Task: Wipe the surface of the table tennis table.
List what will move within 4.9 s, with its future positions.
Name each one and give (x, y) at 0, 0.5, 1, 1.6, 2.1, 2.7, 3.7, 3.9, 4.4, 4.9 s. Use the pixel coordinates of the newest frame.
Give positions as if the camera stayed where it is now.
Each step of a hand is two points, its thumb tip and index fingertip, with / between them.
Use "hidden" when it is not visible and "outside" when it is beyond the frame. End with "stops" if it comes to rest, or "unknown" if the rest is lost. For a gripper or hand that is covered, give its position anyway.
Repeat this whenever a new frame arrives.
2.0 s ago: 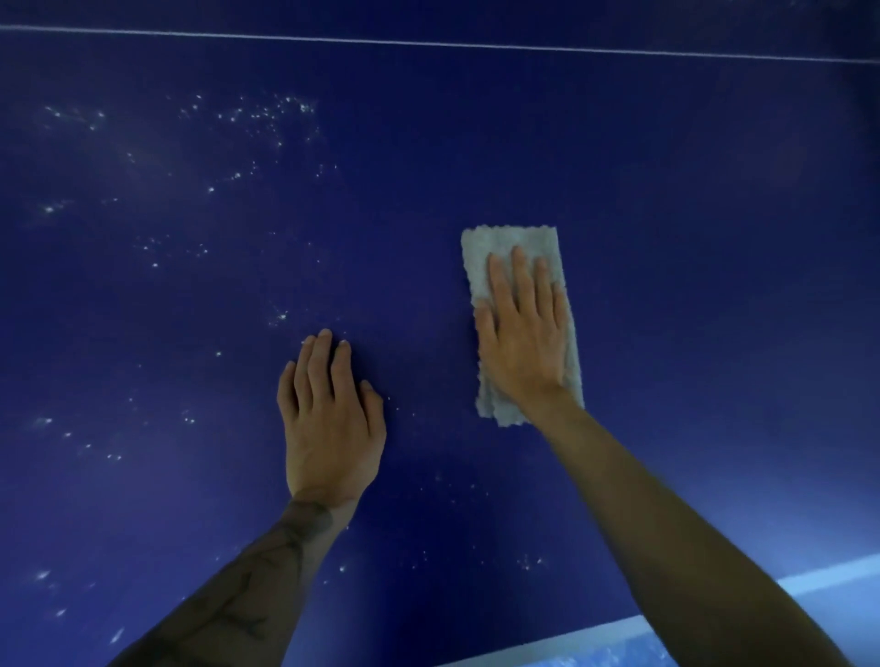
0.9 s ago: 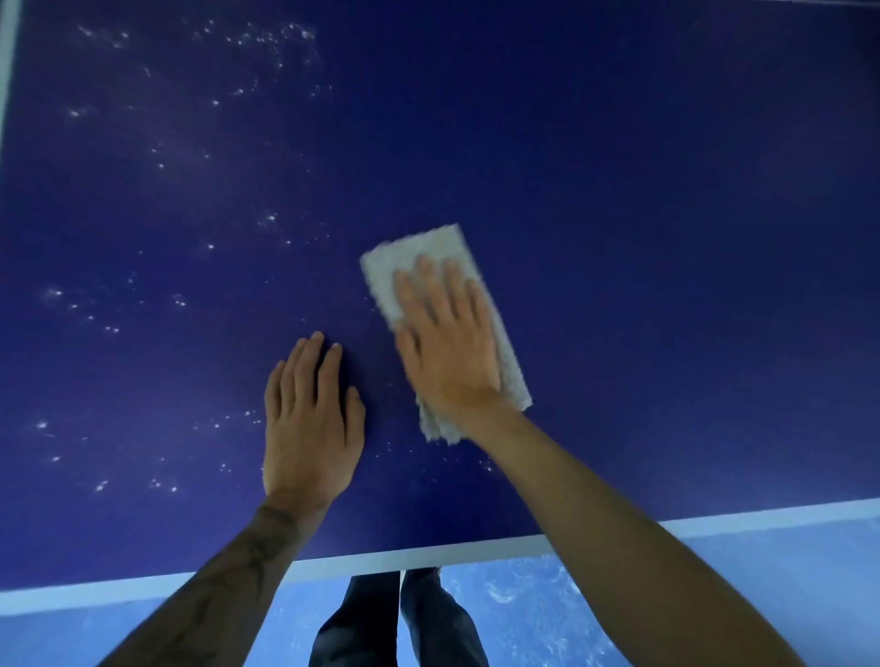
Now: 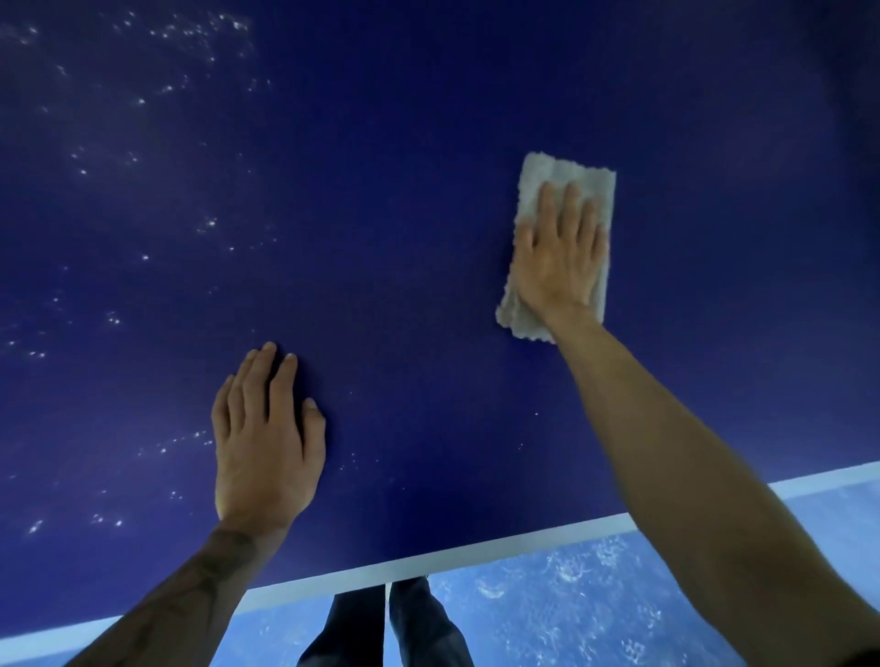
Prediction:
light gray cleaning cloth: (558, 248) (550, 316) (520, 425) (395, 454) (297, 466) (345, 394) (334, 234) (264, 297) (273, 230) (269, 172)
left hand: (299, 401)/(277, 363) (299, 402)/(278, 364) (300, 403)/(278, 363) (290, 401)/(276, 360) (131, 392)/(119, 344) (120, 387)/(117, 341) (136, 270)/(116, 229) (135, 207)/(108, 167) (132, 191)/(113, 156) (134, 192)/(114, 157)
right hand: (527, 221)/(554, 182) (518, 292)/(527, 243) (478, 402)/(499, 348) (353, 434)/(370, 377) (253, 444)/(267, 385) (311, 362)/(346, 314) (291, 207)/(323, 160) (217, 290)/(217, 233) (229, 223)/(228, 169) (225, 161)/(227, 110)

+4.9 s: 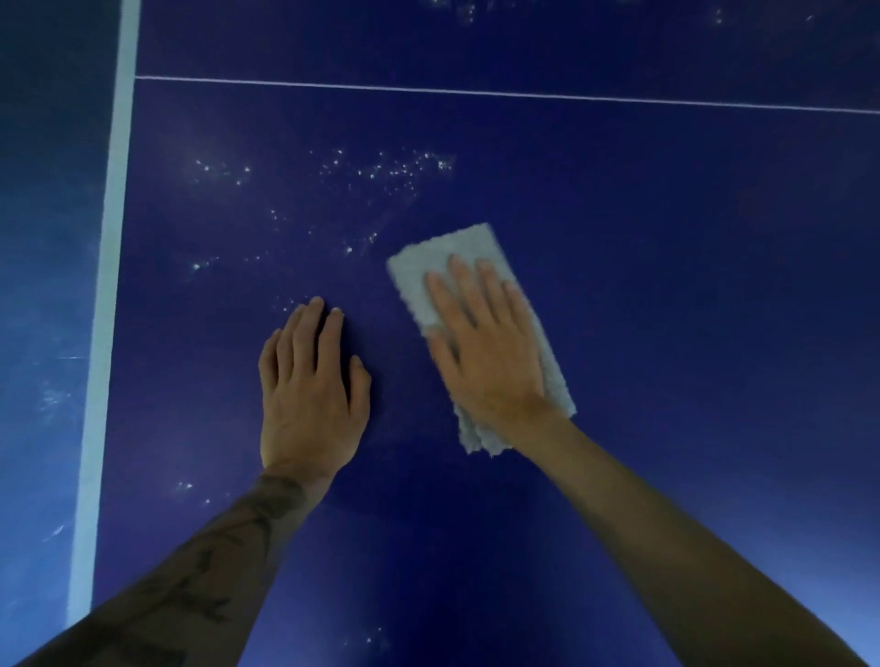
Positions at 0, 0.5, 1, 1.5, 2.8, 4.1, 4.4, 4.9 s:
light gray cleaning cloth: (480, 338) (482, 274) (488, 216) (464, 211) (389, 369) (387, 498) (487, 507) (491, 582)
left hand: (347, 357)/(325, 313) (348, 357)/(322, 314) (346, 355)/(324, 315) (347, 356)/(325, 316) (278, 411)/(260, 370) (253, 464)/(237, 415) (251, 467)/(239, 419) (212, 617)/(203, 554)
right hand: (437, 326)/(440, 269) (438, 258)/(446, 205) (446, 197)/(457, 147) (420, 196)/(425, 144) (344, 364)/(337, 305) (346, 478)/(359, 414) (454, 477)/(478, 418) (452, 557)/(477, 488)

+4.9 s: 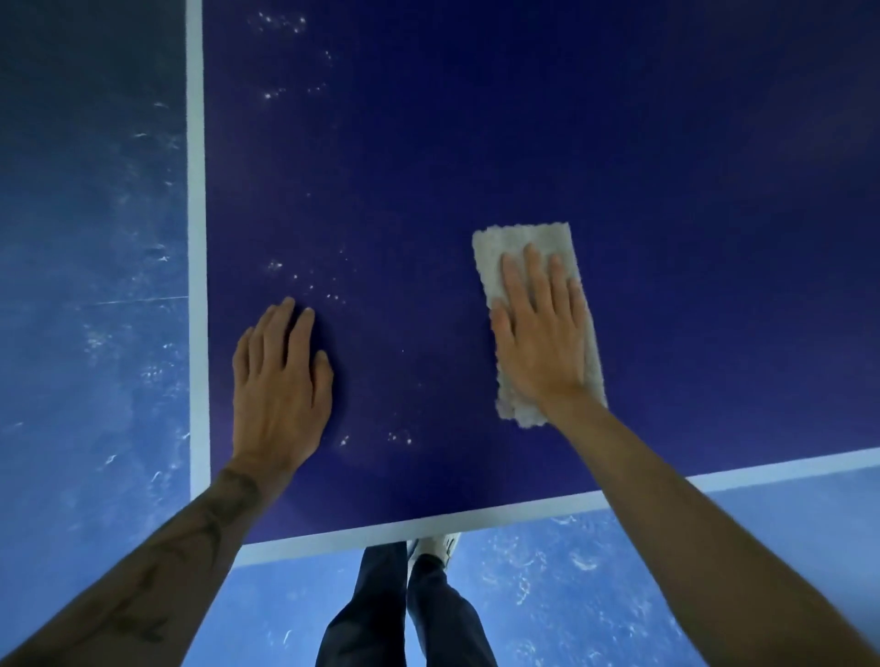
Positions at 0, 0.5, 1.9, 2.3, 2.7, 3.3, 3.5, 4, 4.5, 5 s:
light gray cleaning cloth: (538, 323) (516, 380) (391, 422) (378, 356) (332, 265) (377, 124) (317, 122) (318, 88) (309, 143) (339, 286)
left hand: (312, 353)/(297, 313) (308, 356)/(297, 317) (230, 356)/(233, 317) (228, 314)/(227, 282) (234, 273)/(227, 240) (239, 271)/(231, 244) (239, 272)/(233, 244) (241, 273)/(236, 247) (239, 274)/(234, 245) (228, 269)/(227, 242)
right hand: (505, 300)/(519, 251) (480, 356)/(498, 306) (366, 384)/(405, 342) (346, 330)/(367, 281) (293, 250)/(302, 200) (339, 103)/(358, 60) (274, 110)/(282, 62) (275, 75)/(278, 29) (267, 135)/(265, 89) (310, 270)/(322, 223)

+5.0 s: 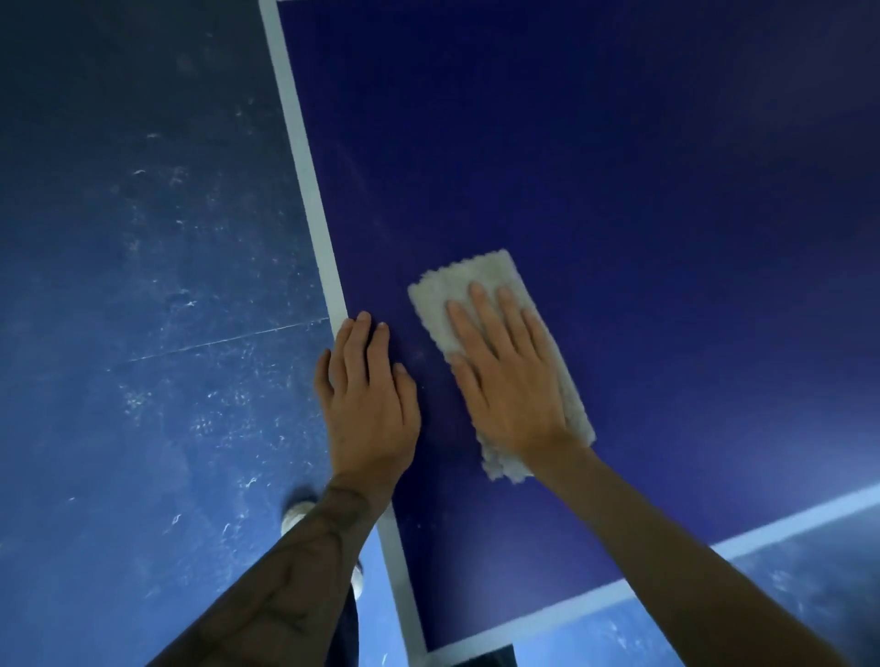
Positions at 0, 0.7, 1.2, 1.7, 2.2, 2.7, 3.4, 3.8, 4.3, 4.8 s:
light gray cleaning cloth: (500, 364) (459, 553) (444, 475) (446, 366) (411, 287) (367, 167) outside outside outside outside
left hand: (387, 365)/(370, 331) (375, 372)/(372, 325) (367, 340)/(374, 320) (321, 184)/(332, 160) (308, 123)/(324, 104) (257, 40)/(289, 32) outside outside outside outside
right hand: (467, 352)/(467, 299) (447, 503)/(500, 475) (439, 426)/(498, 416) (448, 320)/(503, 316) (413, 247)/(469, 241) (378, 124)/(434, 131) outside outside outside outside

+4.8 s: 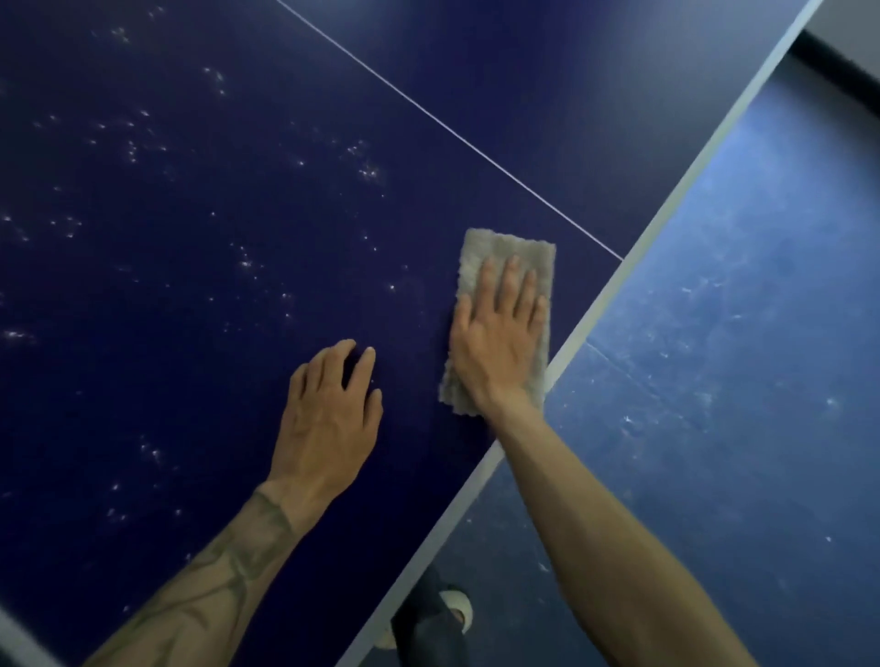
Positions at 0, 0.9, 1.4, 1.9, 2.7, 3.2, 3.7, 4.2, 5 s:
light gray cleaning cloth: (499, 325) (474, 299) (470, 314) (440, 338) (428, 358) (404, 316) (385, 372) (359, 394) (383, 462)
left hand: (368, 392)/(358, 352) (315, 341)/(315, 298) (315, 342)/(316, 298) (315, 341)/(317, 300) (239, 363)/(249, 318) (238, 364)/(249, 318) (236, 365)/(248, 317) stops
right hand: (469, 297)/(498, 257) (451, 262)/(490, 234) (453, 271)/(496, 248) (418, 299)/(459, 269) (413, 316)/(463, 296) (384, 274)/(428, 249) (368, 329)/(414, 304) (343, 354)/(389, 325) (376, 416)/(428, 396)

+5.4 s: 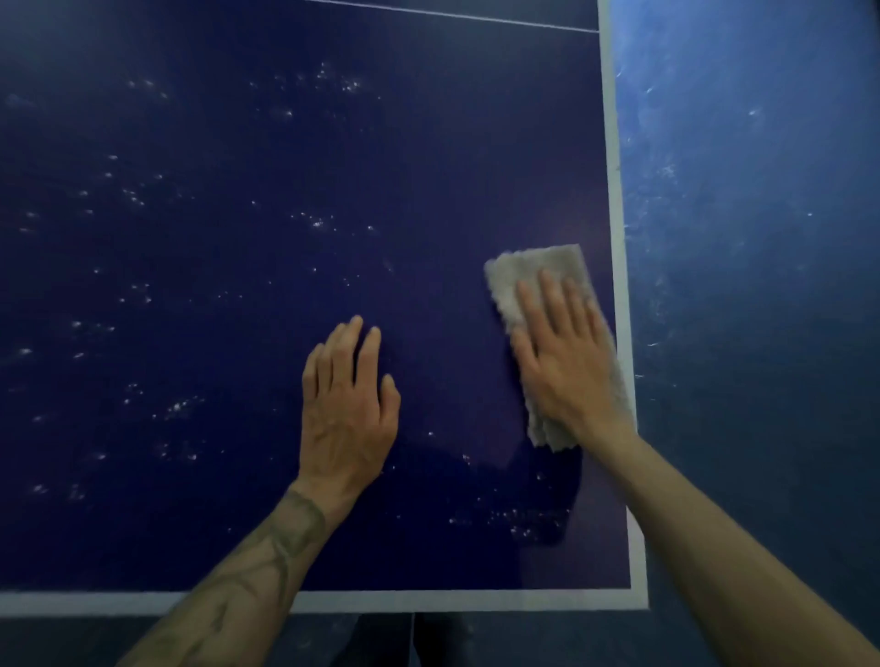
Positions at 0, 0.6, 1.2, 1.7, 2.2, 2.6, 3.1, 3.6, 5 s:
light gray cleaning cloth: (558, 347) (564, 333) (532, 390) (521, 456) (480, 496) (445, 476) (355, 433) (329, 388) (343, 183)
left hand: (375, 373)/(361, 332) (385, 405)/(365, 363) (384, 407)/(365, 364) (383, 407)/(367, 367) (371, 413)/(360, 370) (252, 405)/(242, 359) (218, 396)/(215, 352) (216, 395)/(214, 352) (201, 228)/(185, 190)
right hand: (522, 326)/(529, 275) (528, 305)/(552, 259) (498, 365)/(518, 315) (481, 433)/(501, 379) (444, 472)/(470, 417) (413, 437)/(457, 394) (320, 401)/(361, 354) (292, 360)/(326, 312) (302, 157)/(327, 114)

